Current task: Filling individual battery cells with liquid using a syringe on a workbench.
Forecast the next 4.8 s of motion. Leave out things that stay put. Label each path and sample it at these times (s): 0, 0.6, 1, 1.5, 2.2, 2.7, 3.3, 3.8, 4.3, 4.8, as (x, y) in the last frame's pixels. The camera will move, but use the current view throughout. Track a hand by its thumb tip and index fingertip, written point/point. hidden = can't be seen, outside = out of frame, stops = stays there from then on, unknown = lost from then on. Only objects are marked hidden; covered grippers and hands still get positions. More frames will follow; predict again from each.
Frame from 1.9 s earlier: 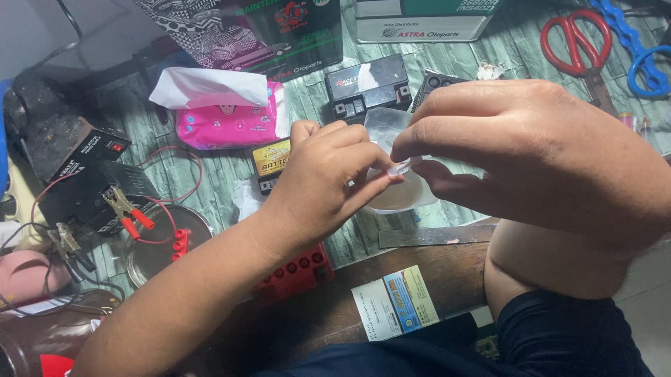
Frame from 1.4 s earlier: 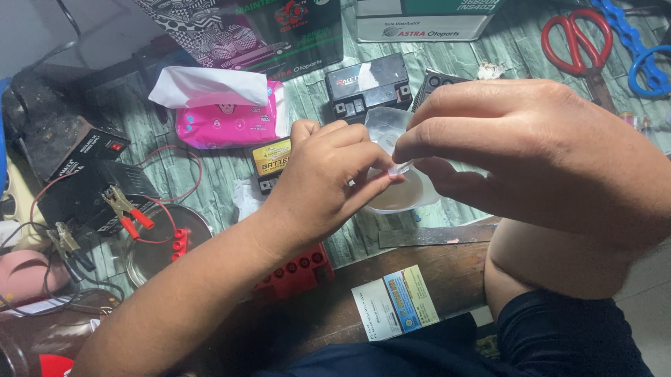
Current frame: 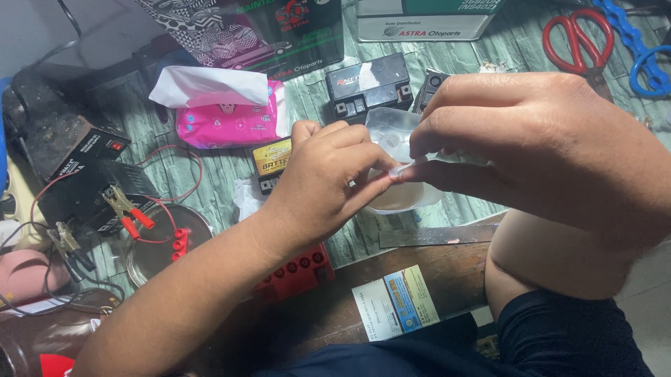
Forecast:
right hand: (416, 173)/(436, 155) (419, 177)/(423, 156) (427, 169)/(419, 156) (428, 156)/(425, 159) (435, 153)/(425, 166) (441, 149)/(427, 166) (437, 158)/(425, 166) (431, 159)/(422, 164) (423, 159)/(425, 159) (426, 165)/(426, 160)

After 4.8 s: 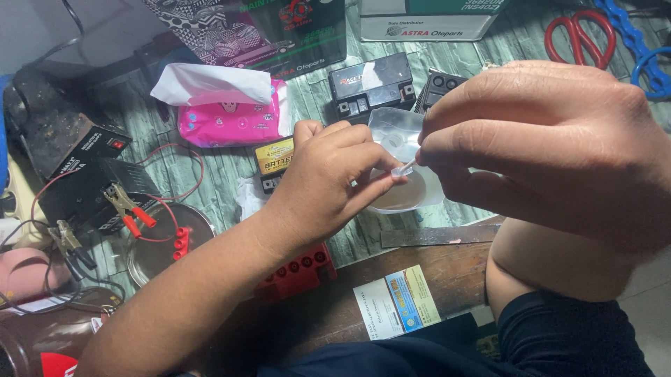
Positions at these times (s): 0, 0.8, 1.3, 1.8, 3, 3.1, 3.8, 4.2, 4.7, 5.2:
thin clear syringe with white plunger: (403, 170) (403, 184) (401, 222) (319, 347) (329, 266) (330, 265) (323, 268) stops
left hand: (404, 178)/(390, 175) (409, 186)/(387, 184) (420, 214)/(395, 204) (337, 332)/(319, 331) (325, 285)/(303, 277) (326, 281)/(310, 271) (325, 280)/(308, 272) (327, 281)/(314, 273) (326, 277)/(315, 268) (328, 274)/(314, 268)
right hand: (433, 164)/(432, 160) (422, 171)/(441, 174) (429, 262)/(459, 252) outside (345, 262)/(397, 266) (346, 257)/(394, 259) (329, 259)/(355, 261) (323, 276)/(347, 274) stops

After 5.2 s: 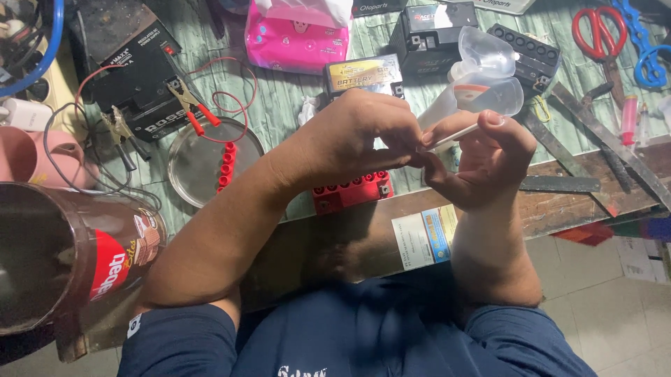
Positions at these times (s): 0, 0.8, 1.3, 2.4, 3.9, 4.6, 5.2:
left hand: (421, 162)/(416, 150) (419, 160)/(419, 149) (421, 161)/(418, 149) (421, 163)/(420, 152) (408, 164)/(411, 153) (408, 146)/(408, 146) (406, 138)/(412, 133)
right hand: (418, 161)/(483, 124) (419, 160)/(480, 125) (420, 160)/(477, 127) (420, 160)/(470, 131) (417, 151)/(461, 126) stops

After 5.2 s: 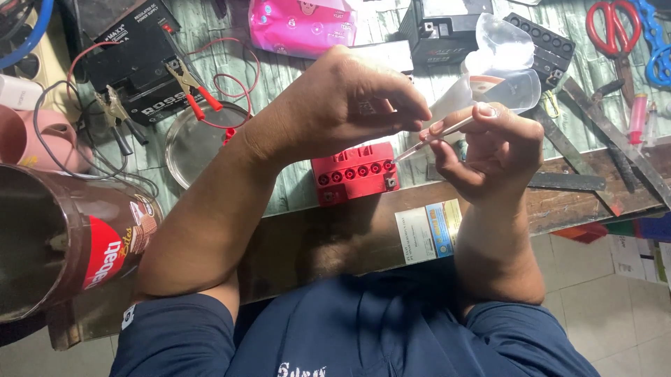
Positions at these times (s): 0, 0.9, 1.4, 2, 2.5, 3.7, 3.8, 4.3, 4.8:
right hand: (433, 144)/(480, 118) (434, 143)/(482, 116) (433, 145)/(476, 117) (434, 145)/(473, 119) (434, 145)/(473, 121) (434, 142)/(468, 121) (434, 144)/(468, 123) (433, 144)/(465, 122) (430, 143)/(460, 124)

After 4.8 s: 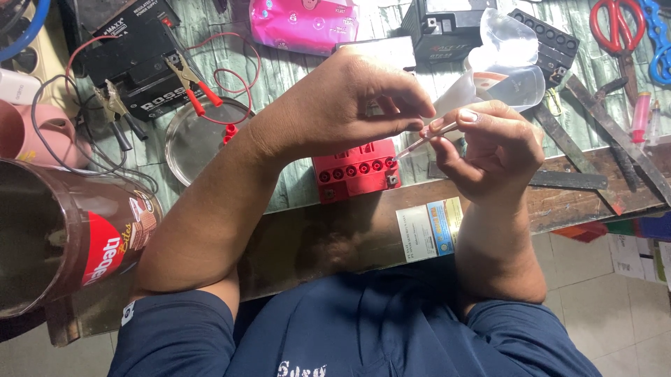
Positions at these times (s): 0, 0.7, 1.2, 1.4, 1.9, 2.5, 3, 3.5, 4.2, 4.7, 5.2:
right hand: (432, 140)/(463, 120) (434, 141)/(464, 120) (432, 140)/(463, 121) (433, 140)/(461, 122) (435, 138)/(460, 121) (435, 137)/(456, 120) (434, 138)/(454, 123) (434, 140)/(453, 121) (431, 133)/(444, 128) (434, 131)/(447, 125) (441, 131)/(458, 120)

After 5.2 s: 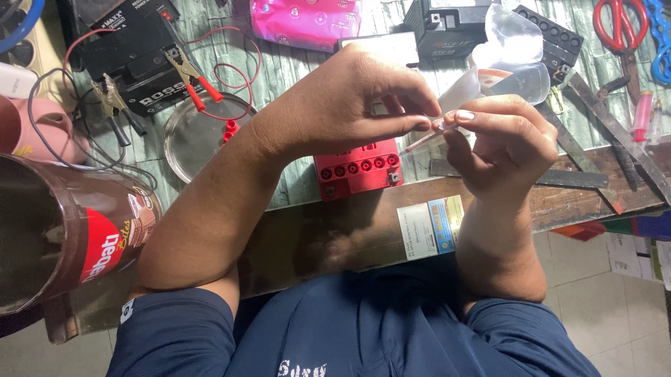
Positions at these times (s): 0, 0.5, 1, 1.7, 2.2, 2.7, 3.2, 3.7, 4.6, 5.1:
thin clear syringe with white plunger: (428, 137) (435, 135) (440, 134) (447, 131) (474, 124) (617, 85) (638, 55) (659, 26) (561, 47) (545, 48)
left hand: (430, 126)/(440, 121) (430, 127)/(441, 121) (428, 127)/(437, 120) (429, 126)/(438, 122) (422, 113)/(435, 99) (422, 102)/(429, 92) (419, 74)/(421, 64) (502, 37)/(503, 23) (591, 33)/outside (544, 47)/(579, 14)
right hand: (445, 128)/(462, 117) (455, 122)/(475, 113) (463, 122)/(484, 112) (468, 120)/(491, 109) (517, 110)/(541, 102) outside unknown

